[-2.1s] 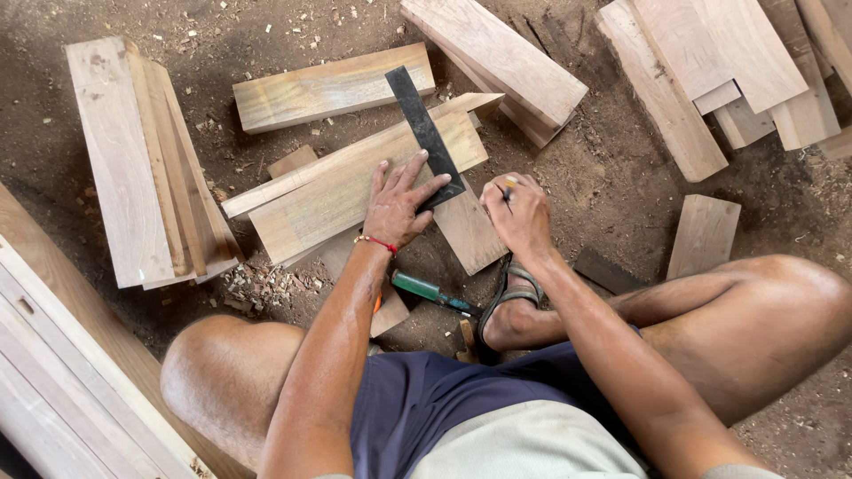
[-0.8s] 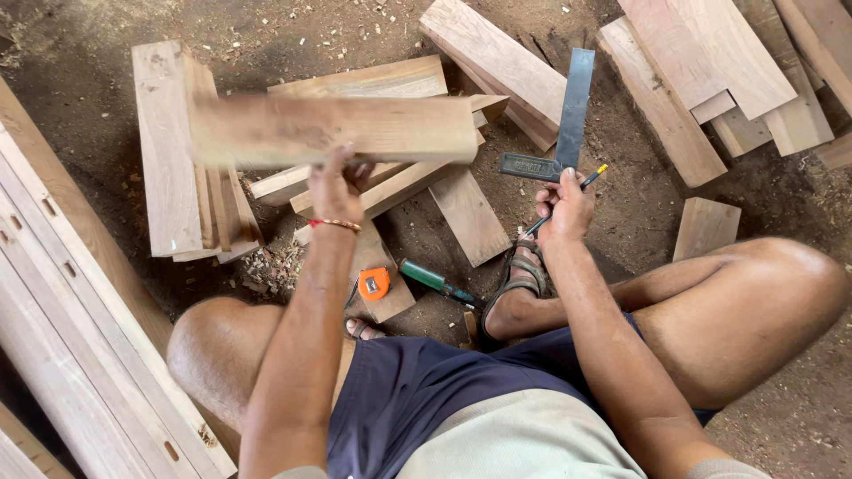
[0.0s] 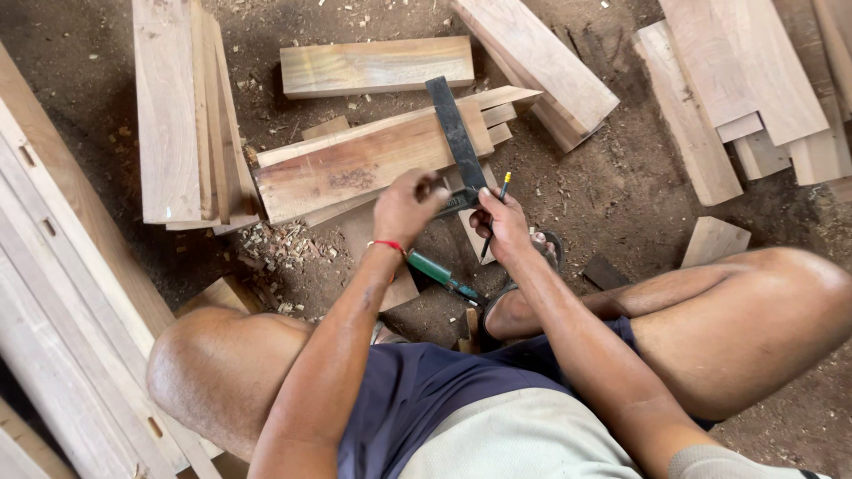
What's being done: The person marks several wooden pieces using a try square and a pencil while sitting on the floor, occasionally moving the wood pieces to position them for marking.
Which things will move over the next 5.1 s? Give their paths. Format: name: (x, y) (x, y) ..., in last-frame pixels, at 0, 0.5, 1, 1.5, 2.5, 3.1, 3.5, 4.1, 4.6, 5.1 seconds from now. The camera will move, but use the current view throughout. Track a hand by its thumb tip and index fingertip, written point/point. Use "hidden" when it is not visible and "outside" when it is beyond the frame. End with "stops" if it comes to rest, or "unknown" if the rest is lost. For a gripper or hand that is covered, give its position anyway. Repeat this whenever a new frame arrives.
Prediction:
black metal try square: (458, 144) (434, 130) (436, 125) (434, 120) (439, 119) (423, 124) (411, 151) (331, 178) stops
dark pencil with yellow end: (495, 216) (506, 208) (509, 212) (504, 208) (478, 134) (482, 187) (408, 203) (186, 266) (186, 265) (229, 232)
left hand: (442, 196)/(431, 182) (430, 206)/(447, 173) (429, 202)/(449, 167) (427, 201)/(448, 166) (432, 198)/(453, 160) (436, 156)/(415, 139) (411, 182)/(421, 175) (134, 254)/(164, 222) (122, 270)/(202, 238) (215, 222)/(235, 209)
right hand: (484, 192)/(479, 196) (505, 175)/(486, 183) (510, 197)/(499, 209) (492, 202)/(493, 195) (468, 144)/(466, 124) (467, 203)/(471, 198) (429, 214)/(433, 192) (382, 228)/(368, 202) stops

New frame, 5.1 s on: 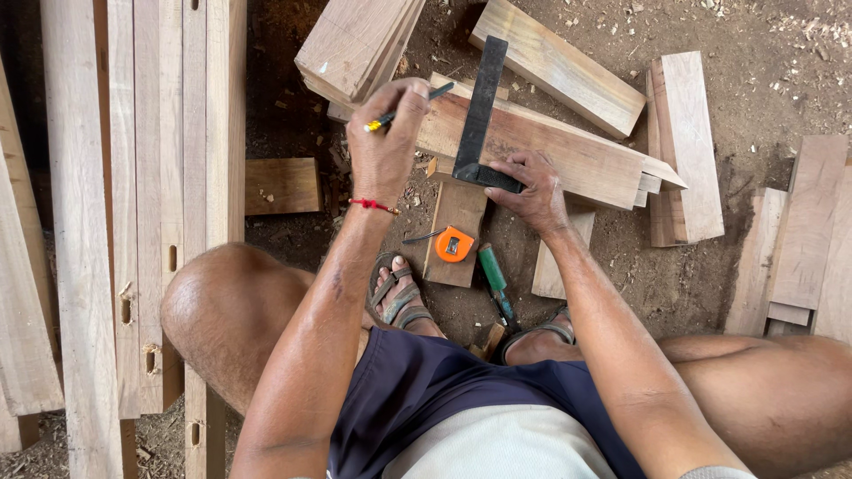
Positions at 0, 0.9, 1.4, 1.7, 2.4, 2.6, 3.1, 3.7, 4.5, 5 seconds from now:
black metal try square: (475, 122) (481, 120) (478, 118) (479, 119) (483, 120) (497, 92) (399, 44) (328, 40) (351, 35) (362, 26)
dark pencil with yellow end: (407, 106) (449, 139) (433, 121) (450, 132) (443, 155) (444, 110) (356, 78) (316, 97) (331, 71) (350, 74)
short wooden plank with reddish stain: (530, 148) (530, 148) (530, 148) (530, 148) (530, 148) (530, 148) (519, 139) (524, 142) (521, 212) (518, 219)
left hand: (416, 88)/(423, 91) (463, 138)/(463, 126) (450, 120)/(452, 112) (466, 129)/(463, 106) (448, 159)/(440, 184) (462, 98)/(471, 117) (408, 53)/(393, 53) outside/(289, 18) (338, 3)/(342, 25) (363, 2)/(360, 33)
right hand: (487, 197)/(493, 166) (492, 197)/(495, 169) (490, 195)/(494, 170) (492, 197)/(495, 170) (491, 190)/(496, 170) (507, 146)/(511, 129) (490, 157)/(518, 106) (504, 188)/(517, 110) (517, 224)/(509, 196) (500, 229)/(503, 207)

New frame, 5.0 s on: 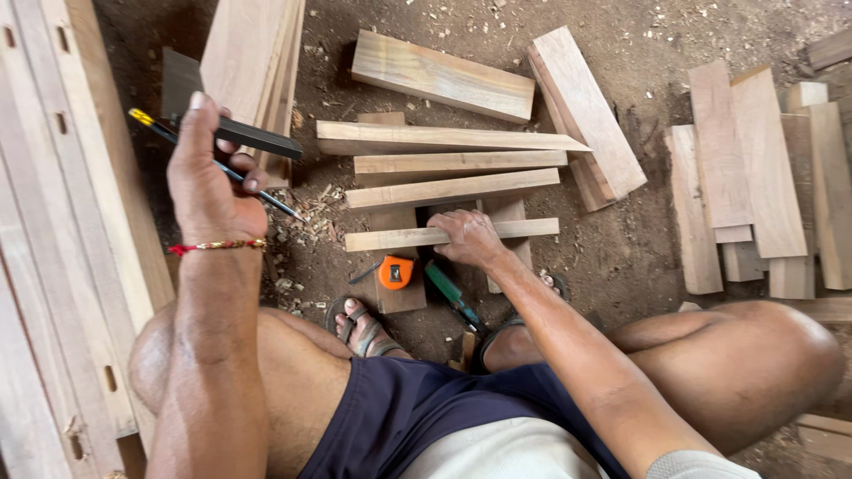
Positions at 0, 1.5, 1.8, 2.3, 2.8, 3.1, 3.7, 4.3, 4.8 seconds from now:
black metal try square: (213, 120) (190, 123) (193, 122) (188, 121) (194, 120) (185, 125) (186, 128) (186, 124) (250, 115)
dark pencil with yellow end: (217, 165) (218, 175) (211, 172) (217, 173) (222, 173) (217, 178) (209, 176) (213, 175) (238, 152)
short wooden plank with reddish stain: (451, 234) (452, 231) (447, 229) (451, 230) (453, 226) (464, 218) (515, 221) stops
left hand: (203, 101)/(215, 125) (211, 117)/(211, 133) (206, 116)/(203, 125) (212, 119)/(206, 133) (216, 119)/(214, 134) (210, 124)/(206, 140) (210, 125)/(204, 140) (211, 122)/(206, 137) (281, 131)/(271, 134)
right hand: (438, 248)/(433, 227) (437, 240)/(437, 222) (434, 243)/(434, 221) (432, 241)/(432, 220) (435, 242)/(433, 220) (439, 235)/(439, 208) (445, 210)/(439, 187) (470, 182)/(462, 175) (443, 209)/(448, 193)

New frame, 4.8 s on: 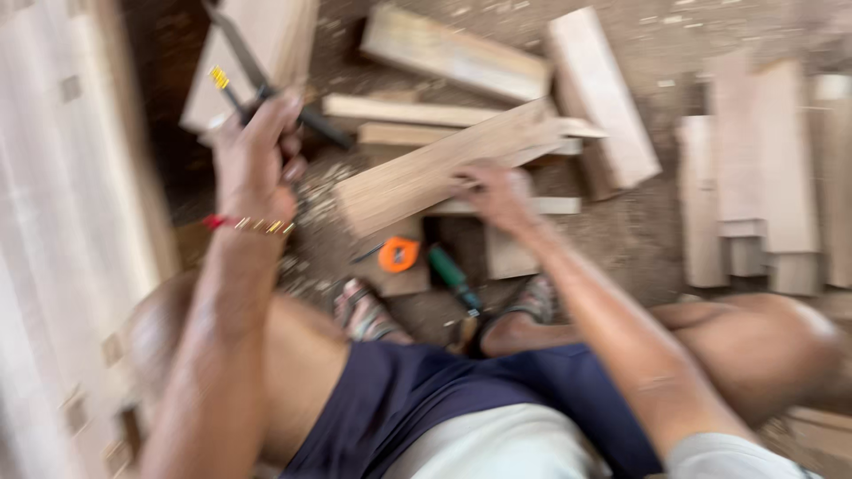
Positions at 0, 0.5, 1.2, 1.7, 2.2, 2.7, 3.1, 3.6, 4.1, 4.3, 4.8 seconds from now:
black metal try square: (260, 82) (401, 135) (397, 179) (389, 175) stops
dark pencil with yellow end: (246, 120) (373, 178) (323, 159) (369, 255) (367, 250) (469, 309) (441, 307) (407, 270) (397, 253) (388, 233) (390, 233)
left hand: (290, 100)/(280, 103) (410, 197)/(407, 180) (316, 114)/(335, 143) (346, 255)/(363, 246) (373, 273)/(359, 240) (477, 324)/(471, 297) (456, 308)/(448, 284) (419, 277)/(406, 255) (407, 262)/(391, 238) (400, 240)/(382, 216) (402, 234)/(388, 215)
right hand: (451, 191)/(457, 175) (418, 215)/(426, 175) (450, 229)/(441, 203) (444, 228)/(432, 205) (446, 220)/(432, 203) (441, 225)/(428, 202) stops

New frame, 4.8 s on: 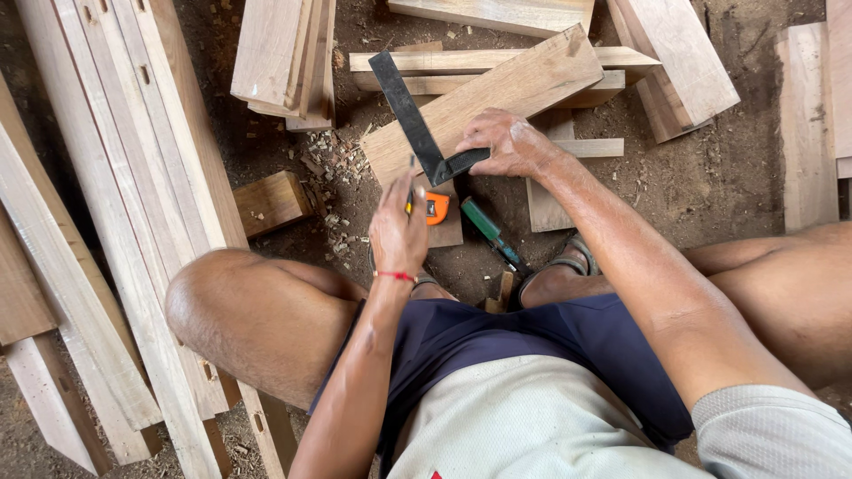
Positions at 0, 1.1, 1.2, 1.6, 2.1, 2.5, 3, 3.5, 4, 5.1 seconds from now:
black metal try square: (413, 126) (482, 98) (487, 98) (546, 72) (548, 71) (548, 69) (547, 68) (546, 67) (542, 66) (632, 96)
dark pencil with yellow end: (410, 185) (599, 156) (649, 149) (697, 175) (628, 183) (620, 175) (615, 172) (621, 160) (599, 121) (642, 172)
short light brown wooden plank: (482, 106) (482, 106) (482, 106) (482, 106) (482, 106) (482, 106) (482, 106) (482, 106) (482, 106) (482, 123)
left hand: (420, 186)/(410, 166) (514, 173)/(539, 122) (501, 172)/(522, 119) (532, 157)/(561, 118) (535, 161)/(563, 116) (535, 161)/(561, 117) (533, 160)/(559, 116) (530, 159)/(559, 116) (527, 161)/(560, 113) (524, 157)/(513, 85)
right hand: (474, 176)/(461, 153) (629, 132)/(579, 142) (693, 130)/(629, 131) (715, 159)/(672, 162) (624, 172)/(617, 166) (620, 170)/(612, 161) (614, 168)/(607, 159) (619, 154)/(612, 145) (591, 120)/(591, 108) (635, 145)/(630, 149)

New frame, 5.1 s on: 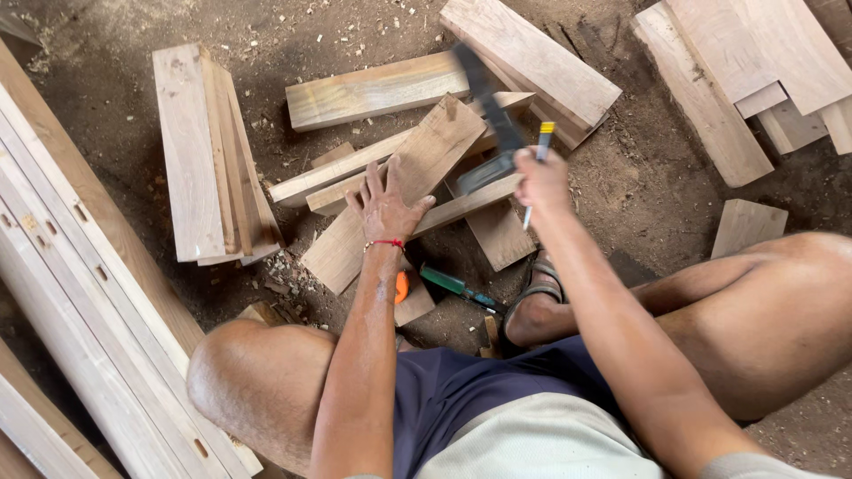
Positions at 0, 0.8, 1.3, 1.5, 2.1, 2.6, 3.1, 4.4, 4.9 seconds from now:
black metal try square: (493, 120) (602, 122) (542, 138) (518, 147) (442, 160) (438, 140) (441, 136) (445, 129) (442, 129)
dark pencil with yellow end: (537, 173) (610, 205) (564, 213) (550, 217) (502, 218) (580, 181) (560, 171) (523, 175) (484, 123)
short light brown wooden plank: (393, 193) (386, 176) (380, 199) (391, 197) (400, 193) stops
left hand: (438, 204)/(399, 155) (370, 180)/(366, 173) (387, 206)/(388, 204) (397, 209)/(403, 209) (461, 237)/(466, 195) (454, 210)/(462, 172) (462, 208)/(469, 169) (464, 205)/(471, 162) (464, 204)/(471, 160)
right hand: (518, 155)/(517, 159) (611, 173)/(608, 178) (558, 186)/(557, 187) (541, 190)/(541, 190) (486, 198)/(481, 203) (592, 150)/(561, 158) (561, 161)/(552, 160) (515, 174)/(513, 164) (473, 127)/(471, 115)

